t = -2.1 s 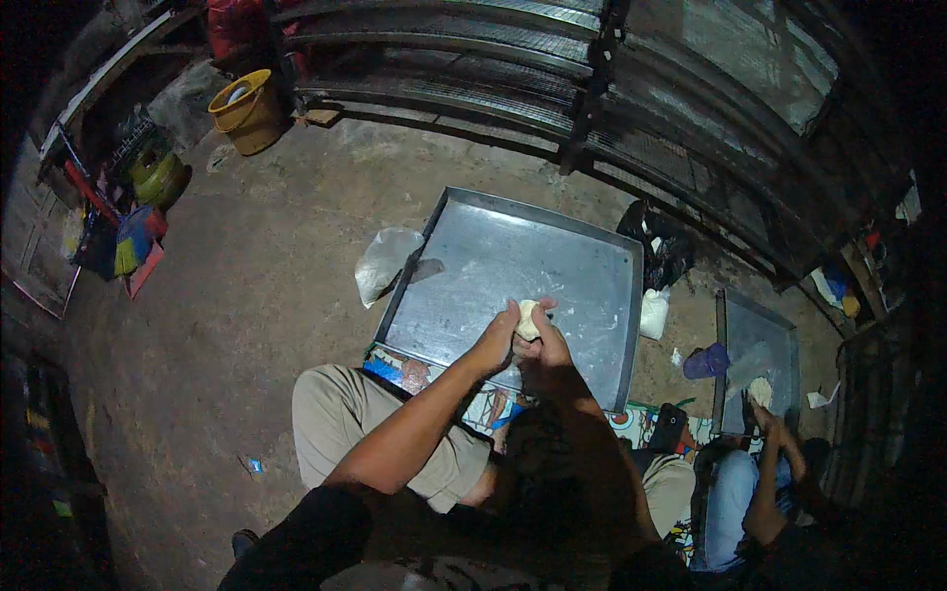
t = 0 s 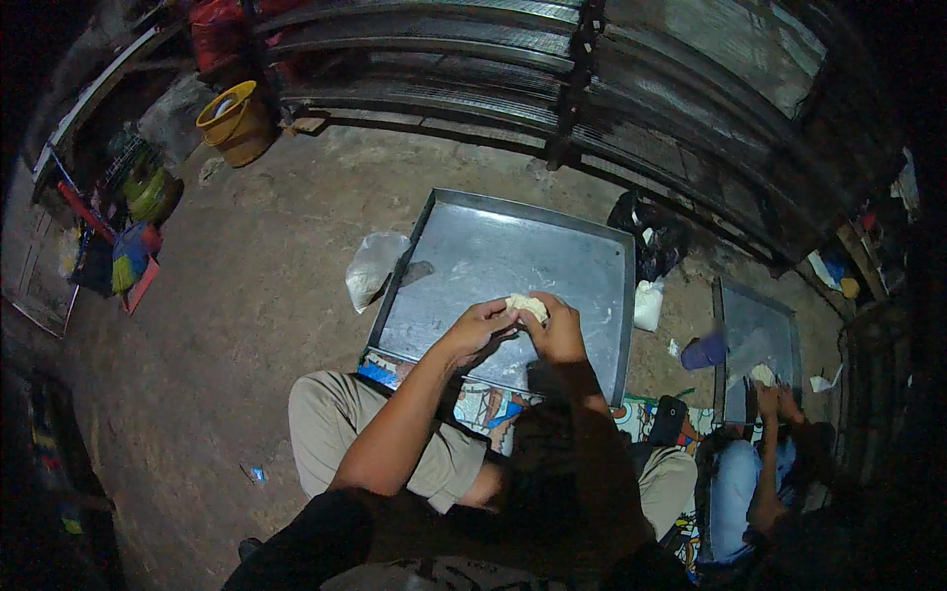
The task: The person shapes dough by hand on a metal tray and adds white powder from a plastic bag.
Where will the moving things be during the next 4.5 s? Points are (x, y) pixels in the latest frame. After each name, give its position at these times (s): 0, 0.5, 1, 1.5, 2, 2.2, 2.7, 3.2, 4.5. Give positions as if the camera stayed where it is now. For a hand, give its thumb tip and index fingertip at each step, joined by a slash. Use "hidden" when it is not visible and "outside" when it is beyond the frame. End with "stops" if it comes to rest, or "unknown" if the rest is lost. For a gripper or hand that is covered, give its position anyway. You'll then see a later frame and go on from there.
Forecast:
pale piece of dough: (527, 307) (511, 307) (521, 299) (502, 302) (507, 320) (519, 314) (518, 311) (530, 315) (514, 325)
left hand: (517, 311)/(526, 307) (513, 306)/(513, 298) (517, 300)/(519, 297) (504, 296)/(508, 296) (512, 303)/(517, 311) (519, 308)/(522, 311) (517, 317)/(519, 306) (525, 335)/(523, 310) (495, 356)/(495, 326)
right hand: (524, 312)/(535, 297) (523, 307)/(523, 299) (522, 307)/(530, 295) (511, 316)/(509, 309) (504, 343)/(512, 294) (512, 335)/(521, 296) (515, 323)/(521, 318) (532, 325)/(535, 305) (511, 342)/(521, 313)

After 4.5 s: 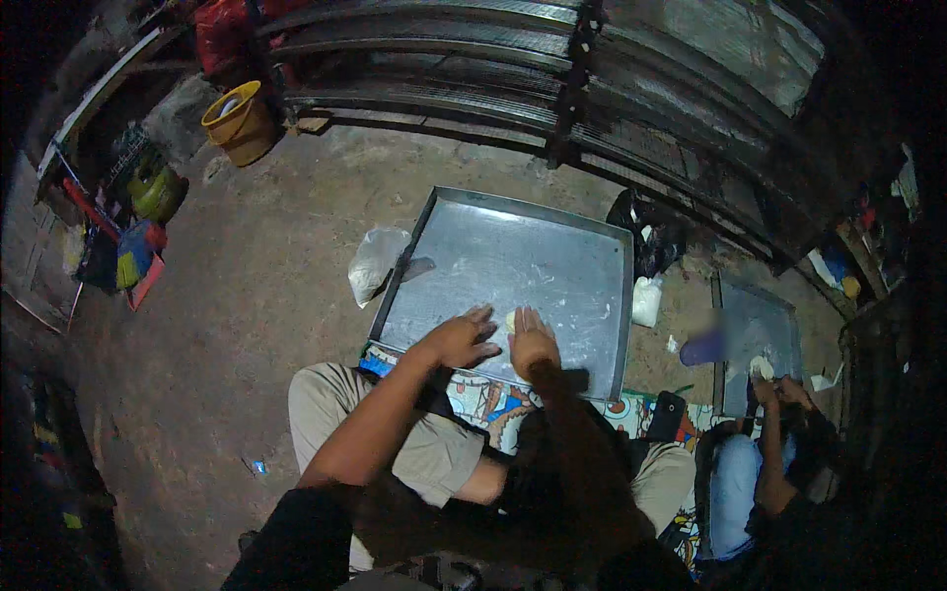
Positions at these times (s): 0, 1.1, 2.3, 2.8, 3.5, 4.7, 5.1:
pale piece of dough: (515, 322) (541, 326) (524, 317) (526, 316) (526, 316) (529, 312) (532, 305)
left hand: (496, 352)/(496, 322) (517, 349)/(525, 322) (520, 351)/(521, 335) (522, 357)/(528, 325) (513, 345)/(521, 322) (522, 344)/(521, 312) (527, 328)/(525, 295)
right hand: (512, 338)/(522, 310) (529, 363)/(528, 336) (534, 347)/(535, 319) (533, 343)/(536, 317) (538, 343)/(540, 321) (532, 333)/(530, 313) (535, 324)/(534, 309)

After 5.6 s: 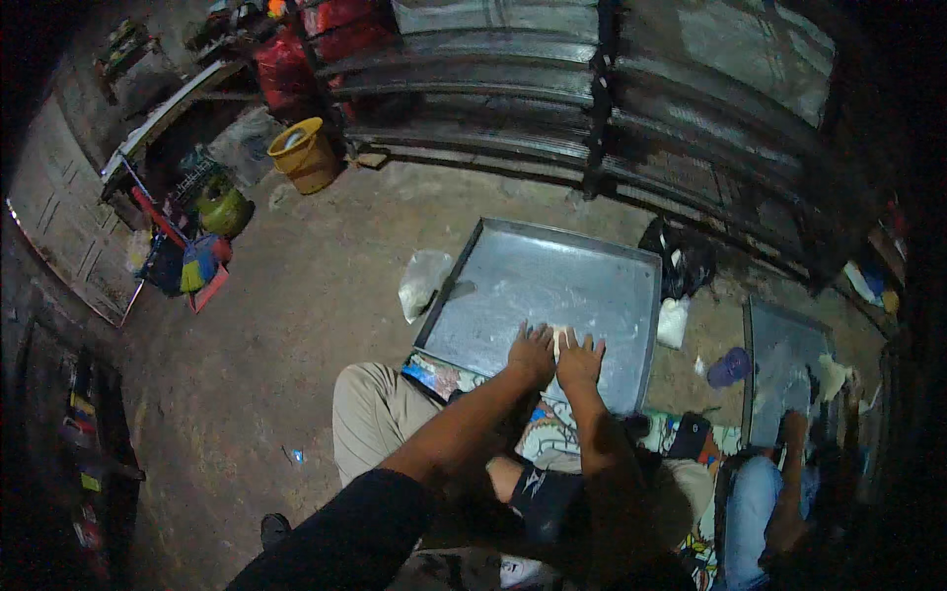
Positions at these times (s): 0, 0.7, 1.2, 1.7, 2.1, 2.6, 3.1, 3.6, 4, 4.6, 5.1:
pale piece of dough: (559, 340) (554, 341) (556, 339) (558, 341) (557, 341) (556, 328) (561, 337) (562, 352) (548, 336) (548, 336) (534, 335)
left hand: (547, 366)/(548, 337) (540, 375)/(546, 354) (543, 370)/(551, 348) (547, 376)/(550, 361) (536, 355)/(544, 338) (541, 331)/(542, 323) (551, 328)/(544, 332) (586, 307)/(574, 329) (593, 310)/(580, 334) (522, 274)/(536, 295) (509, 344)/(509, 331)
right hand: (558, 354)/(560, 333) (553, 358)/(556, 353) (562, 356)/(558, 333) (554, 354)/(556, 333) (567, 344)/(586, 322) (555, 334)/(561, 324) (574, 337)/(573, 333) (590, 344)/(595, 343) (586, 342)/(593, 340) (574, 338)/(584, 330) (547, 333)/(558, 322)

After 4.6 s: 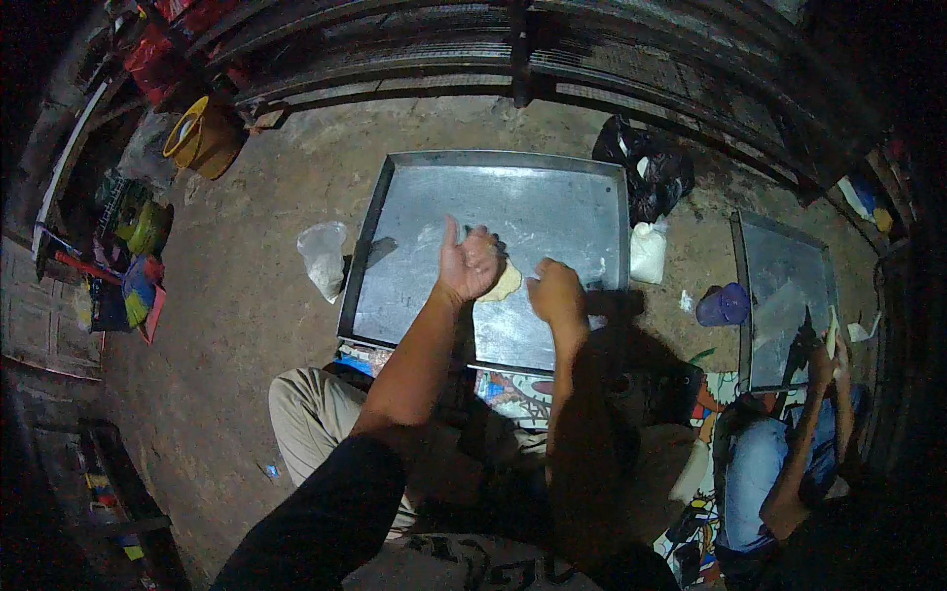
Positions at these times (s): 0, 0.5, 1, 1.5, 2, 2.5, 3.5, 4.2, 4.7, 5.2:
pale piece of dough: (502, 281) (478, 282) (571, 268) (552, 242) (473, 278) (495, 289) (478, 276) (494, 274) (496, 276) (481, 254)
left hand: (444, 217)/(465, 242) (444, 308)/(443, 290) (479, 318)/(479, 289) (454, 281)/(454, 268) (453, 283)/(453, 273) (469, 289)/(462, 276) (466, 260)/(469, 272) (472, 272)/(475, 263) (469, 268)/(478, 266) (467, 264)/(462, 270)
right hand: (525, 282)/(537, 268) (489, 283)/(501, 266) (556, 279)/(561, 275) (548, 254)/(558, 249) (484, 290)/(488, 268) (485, 294)/(504, 265) (478, 264)/(477, 261) (498, 250)/(493, 257) (484, 261)/(479, 264) (483, 269)/(482, 270)

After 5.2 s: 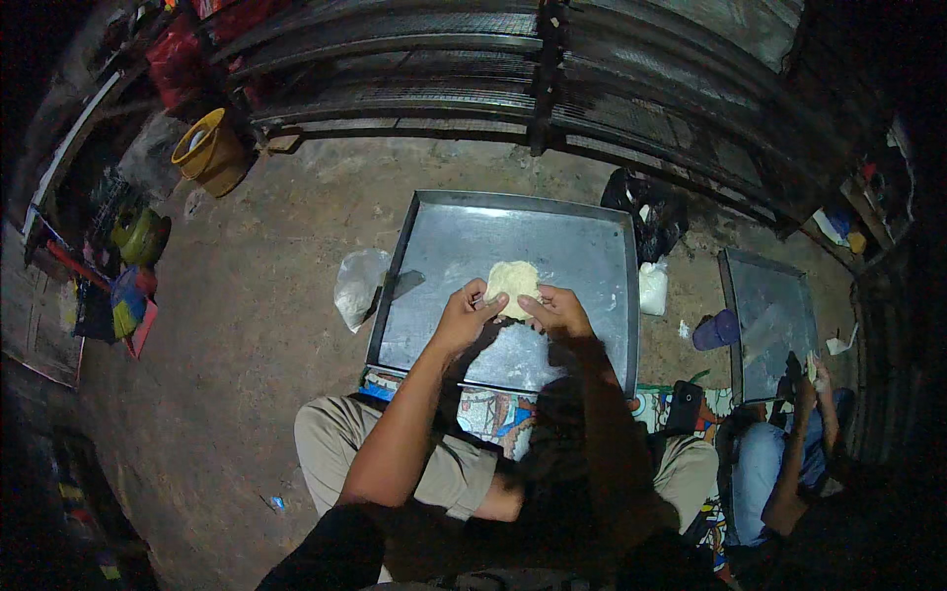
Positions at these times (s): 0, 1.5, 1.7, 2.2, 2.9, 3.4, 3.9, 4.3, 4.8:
pale piece of dough: (512, 288) (502, 311) (506, 314) (508, 318) (515, 319) (519, 331) (513, 329) (502, 325) (507, 314)
left hand: (508, 295)/(501, 301) (495, 289)/(500, 294) (503, 296)/(505, 295) (500, 299)/(498, 299) (501, 304)/(507, 309) (511, 318)/(515, 322) (505, 313)/(511, 316) (503, 306)/(507, 306) (500, 303)/(495, 298)
right hand: (522, 300)/(517, 302) (510, 346)/(510, 275) (516, 343)/(510, 288) (529, 312)/(521, 302) (513, 313)/(511, 297) (517, 325)/(514, 308) (524, 302)/(518, 305) (505, 309)/(508, 302) (516, 295)/(521, 302)

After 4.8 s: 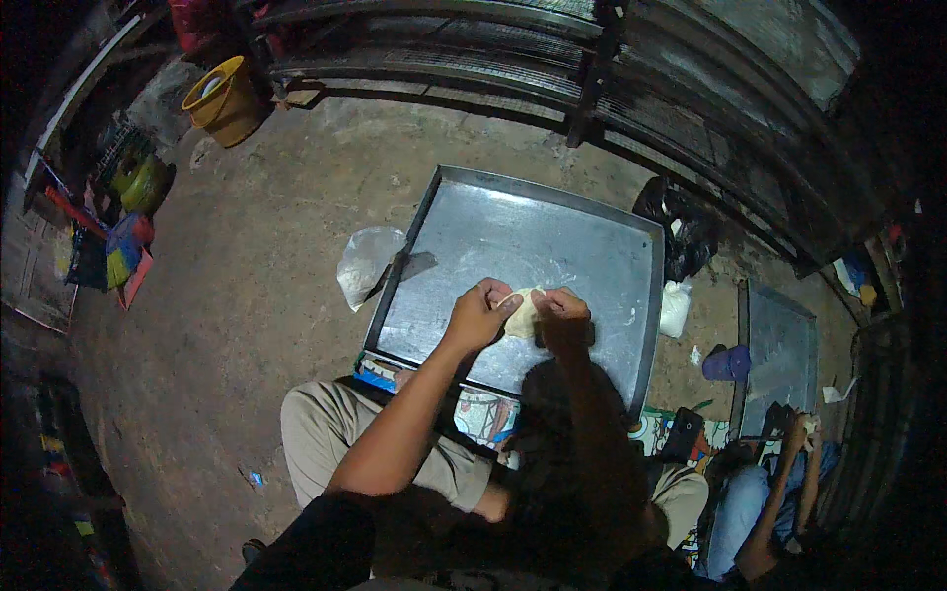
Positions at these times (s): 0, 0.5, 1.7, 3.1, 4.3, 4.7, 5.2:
pale piece of dough: (522, 313) (499, 304) (512, 325) (497, 347) (527, 353) (527, 353) (549, 333)
clear plastic bag of white powder: (365, 266) (365, 266) (365, 266) (388, 262) (464, 267) (569, 335) (645, 312)
left hand: (518, 301)/(511, 294) (514, 287)/(525, 294) (513, 297)/(510, 308) (377, 267)/(370, 256) (429, 238)/(450, 241) (552, 294)/(557, 294) (544, 367)/(565, 327)
right hand: (536, 295)/(539, 302) (527, 296)/(526, 310) (516, 312)/(527, 316) (542, 312)/(545, 298) (530, 281)/(518, 292) (605, 304)/(574, 296) (671, 304)/(653, 296)

